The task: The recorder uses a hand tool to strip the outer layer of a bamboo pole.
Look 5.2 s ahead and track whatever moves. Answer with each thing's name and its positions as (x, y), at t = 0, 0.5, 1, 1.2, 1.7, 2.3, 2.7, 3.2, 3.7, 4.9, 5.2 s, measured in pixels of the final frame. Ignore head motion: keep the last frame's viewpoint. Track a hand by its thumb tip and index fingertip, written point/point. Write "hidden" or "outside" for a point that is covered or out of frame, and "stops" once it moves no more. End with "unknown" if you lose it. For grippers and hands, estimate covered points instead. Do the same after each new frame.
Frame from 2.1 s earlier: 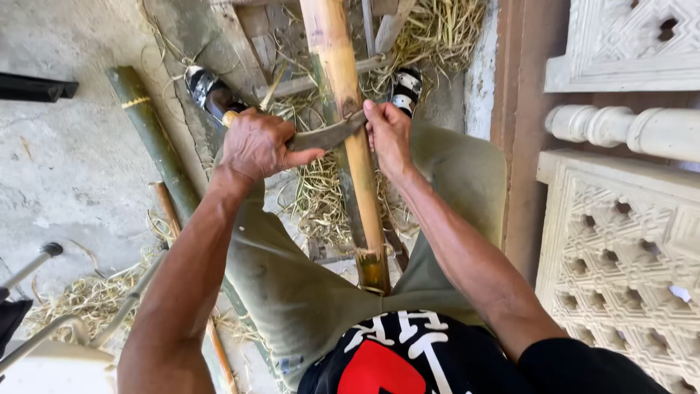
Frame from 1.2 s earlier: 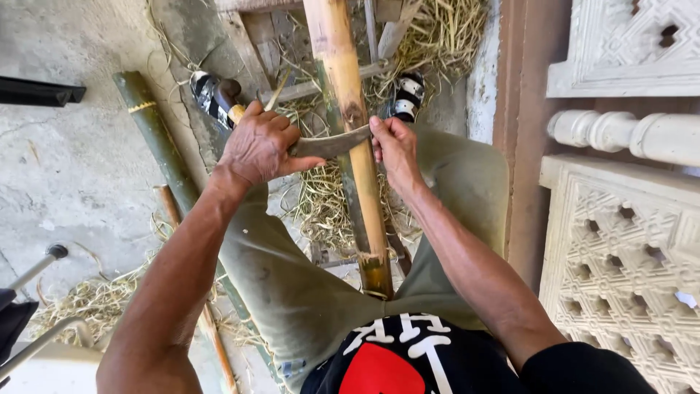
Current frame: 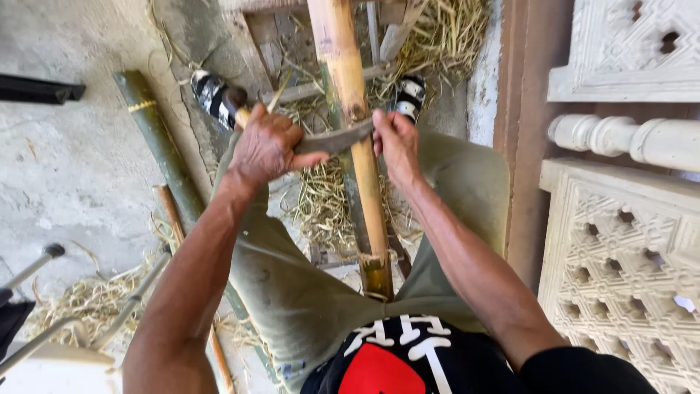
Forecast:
curved knife with wooden handle: (311, 143) (311, 145) (310, 143) (309, 144) (256, 106) (289, 150) (298, 146) (301, 163) (301, 142) stops
left hand: (325, 161)/(290, 149) (331, 163)/(286, 155) (328, 160)/(287, 152) (331, 162)/(288, 145) (241, 108)/(267, 126) (292, 162)/(290, 176) (308, 154)/(301, 170) (307, 173)/(307, 188) (310, 151)/(300, 166) (310, 148)/(289, 161) (306, 153)/(295, 166)
right hand: (377, 115)/(378, 130) (377, 116)/(377, 131) (375, 116)/(374, 130) (375, 115)/(375, 132) (386, 124)/(386, 129) (357, 103)/(360, 98) (352, 104)/(359, 100) (353, 123)/(358, 118) (360, 102)/(364, 101) (367, 116)/(372, 117) (364, 120)/(371, 120)

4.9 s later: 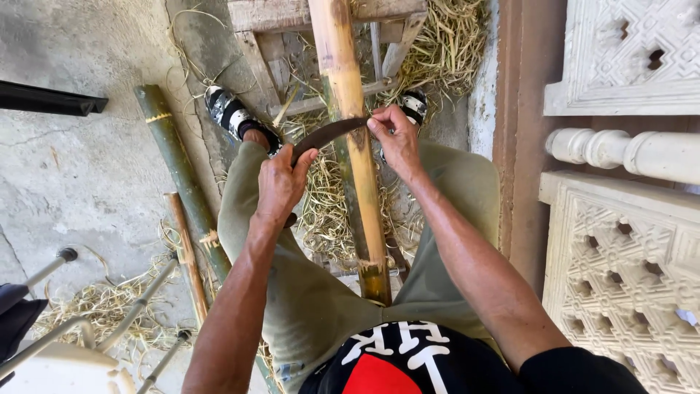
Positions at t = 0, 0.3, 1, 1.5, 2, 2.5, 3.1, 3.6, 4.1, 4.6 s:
curved knife with wooden handle: (303, 146) (302, 146) (327, 189) (324, 170) (319, 160) (317, 160) (319, 148) (319, 147) (318, 147) (246, 126)
left hand: (314, 152)/(294, 164) (310, 156)/(299, 169) (331, 196)/(324, 181) (344, 178)/(310, 180) (338, 168)/(303, 171) (337, 170)/(301, 162) (338, 161)/(303, 155) (339, 162)/(301, 155) (337, 162)/(300, 155) (238, 134)/(262, 129)
right hand: (369, 123)/(375, 123) (367, 127)/(373, 126) (383, 136)/(382, 126) (369, 121)/(369, 135) (370, 117)/(370, 133) (375, 124)/(374, 140) (378, 123)/(375, 139) (376, 121)/(375, 136) (376, 122)/(375, 138) (338, 132)/(362, 113)

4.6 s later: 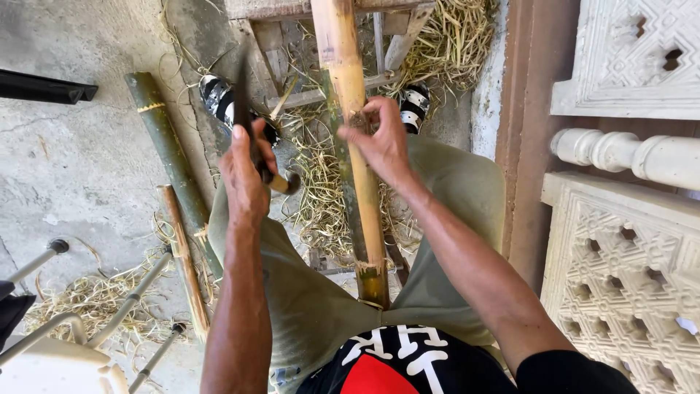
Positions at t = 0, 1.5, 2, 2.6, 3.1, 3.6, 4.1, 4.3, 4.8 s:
curved knife with wooden handle: (245, 123) (310, 143) (320, 151) (320, 173) (320, 172) (315, 159) (318, 161) (318, 164) (317, 157)
left hand: (236, 132)/(261, 126) (318, 148)/(319, 162) (305, 154)/(320, 174) (338, 179)/(309, 184) (337, 179)/(307, 181) (336, 166)/(305, 165) (337, 167)/(303, 170) (337, 170)/(302, 172) (336, 167)/(301, 163)
right hand: (339, 130)/(364, 110) (357, 112)/(362, 104) (366, 112)/(368, 105) (365, 115)/(367, 132) (365, 117)/(367, 132) (362, 104)/(362, 121) (369, 113)/(370, 131) (369, 115)/(369, 131) (370, 111)/(371, 126)

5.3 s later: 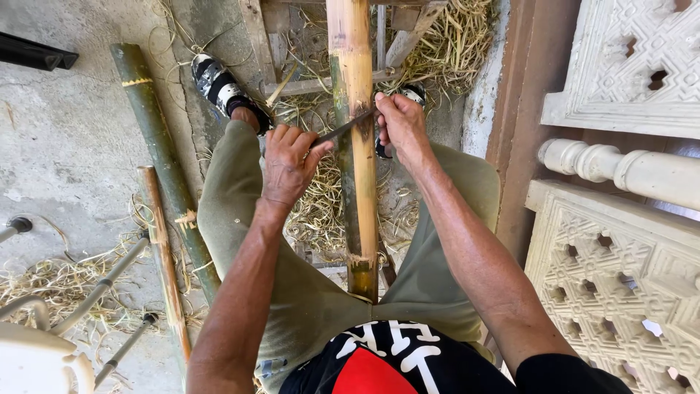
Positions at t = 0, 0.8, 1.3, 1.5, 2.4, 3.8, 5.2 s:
curved knife with wooden handle: (319, 141) (314, 126) (316, 127) (317, 127) (316, 118) (311, 128) (265, 122)
left hand: (332, 147)/(315, 141) (326, 126)/(318, 142) (327, 128)/(321, 144) (327, 128)/(320, 143) (328, 118)/(317, 133) (320, 131)/(316, 145) (241, 119)/(286, 133)
right hand: (380, 96)/(381, 115) (374, 98)/(378, 95) (374, 98)/(378, 96) (374, 99)/(377, 95) (376, 95)/(382, 88) (369, 105)/(374, 100) (345, 133)/(367, 119)

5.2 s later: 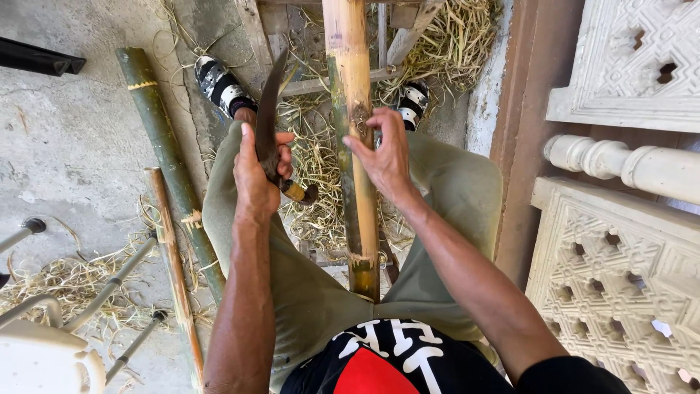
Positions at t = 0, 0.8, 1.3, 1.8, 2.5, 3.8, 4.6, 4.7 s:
curved knife with wooden handle: (266, 129) (327, 160) (327, 160) (331, 157) (329, 152) (325, 149) (245, 121) (249, 116)
left hand: (242, 127)/(287, 140) (350, 169)/(313, 169) (350, 167)/(313, 169) (352, 166)/(317, 166) (353, 160)/(317, 161) (346, 159)/(312, 158) (232, 109)/(261, 132) (236, 108)/(264, 132)
right hand: (346, 139)/(368, 124) (378, 114)/(377, 130) (376, 113)/(376, 127) (377, 111)/(377, 125) (380, 104)/(377, 116) (376, 101)/(374, 115) (400, 108)/(413, 89) (351, 135)/(379, 92)

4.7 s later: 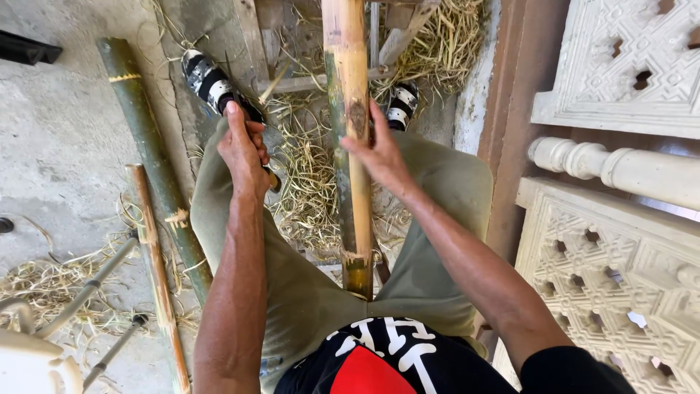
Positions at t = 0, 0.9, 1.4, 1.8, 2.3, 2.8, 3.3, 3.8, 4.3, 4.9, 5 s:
curved knife with wooden handle: (243, 120) (245, 119) (223, 190) (212, 293) (217, 310) (227, 279) (215, 319) (261, 282) (261, 275) stops
long partly stripped bamboo pole: (351, 118) (351, 124) (357, 131) (352, 132) (354, 143) (347, 102) (352, 137) (352, 148) (344, 144) (362, 217) (362, 217)
left hand: (230, 112)/(258, 136) (239, 113)/(266, 134) (223, 195)/(248, 174) (252, 306)/(241, 280) (239, 321)/(222, 327) (243, 294)/(232, 300) (234, 327)/(217, 336) (274, 302)/(259, 303) (272, 294)/(257, 296) stops
right hand: (345, 140)/(373, 99) (343, 96)/(361, 82) (333, 220)/(372, 192) (332, 214)/(363, 199) (338, 224)/(367, 205) (334, 203)/(334, 181) (331, 222)/(359, 206) (328, 229)/(358, 212) (327, 239)/(332, 224) (334, 280)/(336, 271) (324, 391)/(332, 377)

